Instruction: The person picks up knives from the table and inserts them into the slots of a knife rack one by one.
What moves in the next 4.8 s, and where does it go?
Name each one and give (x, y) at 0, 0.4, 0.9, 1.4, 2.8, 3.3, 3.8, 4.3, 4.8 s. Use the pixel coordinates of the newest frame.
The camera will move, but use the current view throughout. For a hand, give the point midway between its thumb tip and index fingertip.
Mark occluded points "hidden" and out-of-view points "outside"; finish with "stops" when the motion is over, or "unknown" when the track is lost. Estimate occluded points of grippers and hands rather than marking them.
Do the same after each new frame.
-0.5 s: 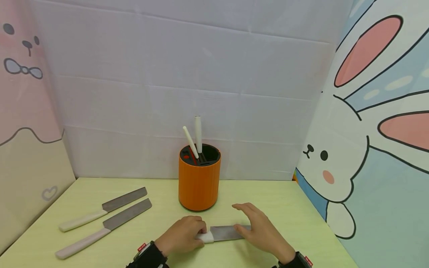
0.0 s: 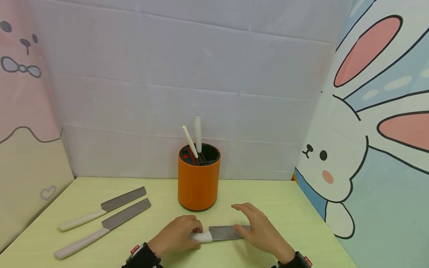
white-handled kitchen knife: (212, 234) (205, 233) (205, 233) (205, 233) (206, 223) (214, 203) (216, 193) stops
left hand: (200, 241) (189, 223) (181, 209) (178, 206) (177, 203) (178, 204) (179, 206) stops
right hand: (231, 216) (227, 216) (207, 223) (193, 235) (199, 228) (207, 207) (212, 191) (213, 189) (213, 188)

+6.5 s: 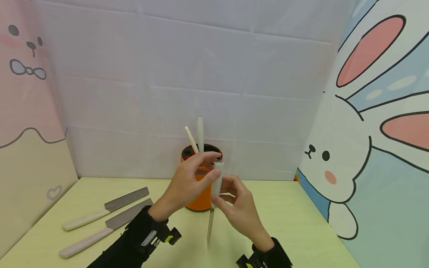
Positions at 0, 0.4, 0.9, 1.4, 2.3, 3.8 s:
white-handled kitchen knife: (214, 199) (215, 200) (215, 200) (214, 199) (216, 156) (209, 124)
left hand: (219, 165) (222, 167) (220, 170) (220, 169) (222, 120) (215, 89)
right hand: (213, 189) (213, 190) (212, 190) (213, 189) (227, 188) (227, 191)

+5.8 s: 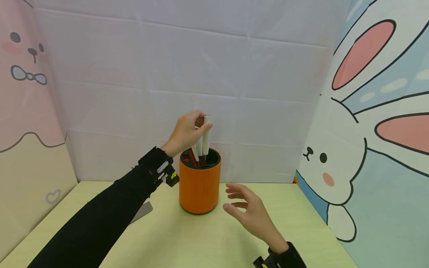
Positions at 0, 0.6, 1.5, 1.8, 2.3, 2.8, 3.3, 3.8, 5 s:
square-tipped knife with pale pink handle: (139, 213) (139, 213) (139, 213) (139, 213) (139, 213) (139, 213) (139, 213) (139, 213) (108, 230)
left hand: (209, 122) (208, 129) (206, 131) (204, 130) (196, 130) (168, 160) (141, 193) (127, 213) (98, 244)
right hand: (224, 195) (223, 195) (222, 195) (223, 195) (223, 195) (224, 196) (229, 206) (229, 216) (228, 218)

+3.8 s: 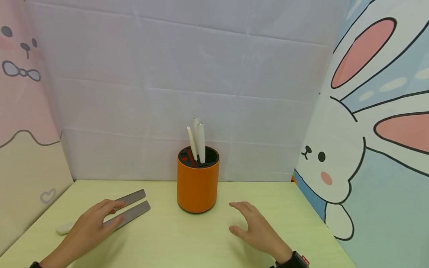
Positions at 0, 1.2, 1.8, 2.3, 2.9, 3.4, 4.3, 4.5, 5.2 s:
square-tipped knife with pale pink handle: (122, 221) (105, 231) (106, 231) (116, 232) (141, 236) (168, 235) (205, 233) (211, 234) (217, 236)
left hand: (125, 213) (94, 244) (94, 242) (101, 245) (127, 247) (154, 243) (193, 240) (200, 240) (205, 243)

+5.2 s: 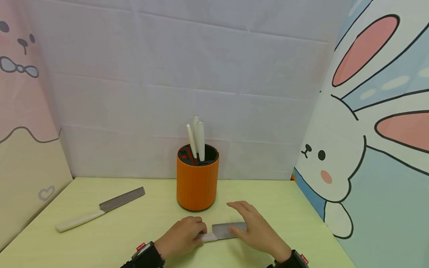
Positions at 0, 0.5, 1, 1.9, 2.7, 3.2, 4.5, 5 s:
square-tipped knife with pale pink handle: (216, 234) (210, 235) (210, 235) (210, 235) (199, 233) (201, 225) (214, 192) (215, 190)
left hand: (204, 241) (202, 236) (189, 217) (183, 215) stops
right hand: (226, 216) (226, 217) (224, 219) (198, 236) (196, 239) (198, 229) (210, 194) (214, 187)

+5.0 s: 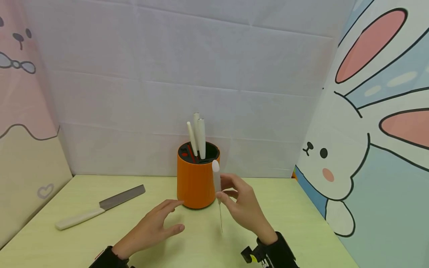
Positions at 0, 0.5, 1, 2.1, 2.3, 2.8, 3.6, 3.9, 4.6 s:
square-tipped knife with pale pink handle: (219, 193) (216, 195) (217, 195) (215, 202) (215, 202) (215, 202) (215, 204) (213, 195) (202, 138)
left hand: (184, 213) (184, 213) (184, 209) (213, 170) (216, 170) (218, 169) (218, 170) (215, 161) (205, 110)
right hand: (215, 186) (216, 184) (216, 184) (213, 185) (213, 185) (213, 186) (213, 186) (218, 183) (226, 185)

